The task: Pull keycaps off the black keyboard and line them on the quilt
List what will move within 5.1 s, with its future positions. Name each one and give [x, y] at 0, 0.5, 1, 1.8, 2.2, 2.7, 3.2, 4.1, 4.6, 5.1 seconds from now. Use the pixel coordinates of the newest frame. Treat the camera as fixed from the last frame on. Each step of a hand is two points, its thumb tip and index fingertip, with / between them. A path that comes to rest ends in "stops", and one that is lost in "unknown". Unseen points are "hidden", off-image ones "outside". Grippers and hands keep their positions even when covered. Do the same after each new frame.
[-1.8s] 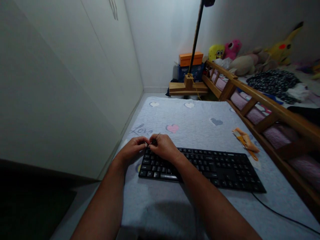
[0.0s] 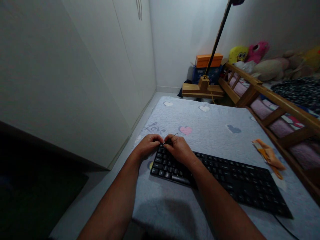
left hand: [160, 146]/[163, 144] [160, 146]/[163, 145] [160, 146]/[163, 145] [160, 147]/[163, 145] [161, 149]/[163, 146] [163, 147]/[163, 146] stops

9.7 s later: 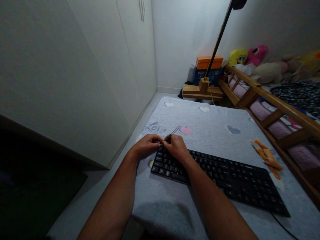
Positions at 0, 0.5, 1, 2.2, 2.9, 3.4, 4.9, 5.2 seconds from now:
wire keycap puller with black handle: [169, 138] [167, 140] [171, 139] [170, 141] [168, 143] [170, 144] [166, 146] [165, 146]

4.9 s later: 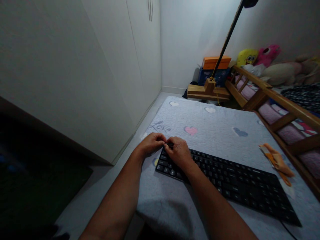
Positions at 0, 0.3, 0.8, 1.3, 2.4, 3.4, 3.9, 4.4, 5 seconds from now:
wire keycap puller with black handle: [171, 145] [170, 146] [174, 143] [177, 142] [177, 142] [175, 140] [173, 140] [172, 137] [169, 135]
right hand: [165, 145]/[166, 144] [165, 144]/[165, 144] [169, 144]/[166, 143] [172, 145]/[169, 145] [170, 145]/[168, 144] [172, 144]/[167, 143] [171, 145]/[166, 146] [169, 142]/[164, 143] [165, 141]/[165, 144]

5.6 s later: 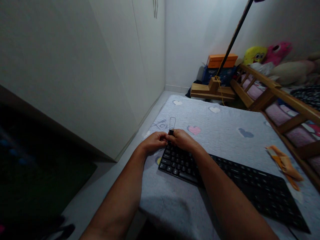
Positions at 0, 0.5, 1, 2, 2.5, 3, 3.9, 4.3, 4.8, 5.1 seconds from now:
wire keycap puller with black handle: [171, 132] [171, 131] [172, 129] [179, 129] [198, 135] [204, 149] [204, 155] [206, 154] stops
small black keycap: hidden hidden hidden [171, 139] [172, 139] [173, 137] [176, 125] [186, 118] stops
right hand: [167, 138]/[169, 143] [167, 136]/[169, 142] [166, 136]/[170, 141] [172, 134]/[172, 138] [188, 138]/[186, 140] [197, 147]/[193, 147] stops

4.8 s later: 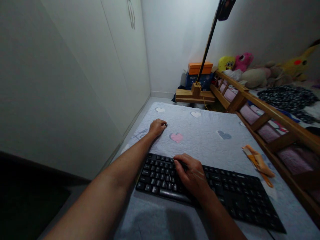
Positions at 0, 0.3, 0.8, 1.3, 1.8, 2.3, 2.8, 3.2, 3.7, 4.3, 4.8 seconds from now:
wire keycap puller with black handle: [184, 165] [184, 165] [185, 165] [185, 164] [185, 161] [180, 161] [168, 159] [165, 161] [164, 160] stops
left hand: [165, 126]/[167, 124] [165, 127]/[166, 124] [165, 126]/[166, 124] [165, 126]/[166, 124] [165, 127]/[166, 123] [158, 138]/[160, 136] [157, 144]/[160, 142] stops
right hand: [176, 161]/[171, 163] [176, 162]/[172, 163] [176, 161]/[172, 163] [177, 160]/[172, 161] [178, 161]/[174, 156] [172, 163]/[170, 161] [162, 159]/[160, 158] [160, 162]/[158, 160] stops

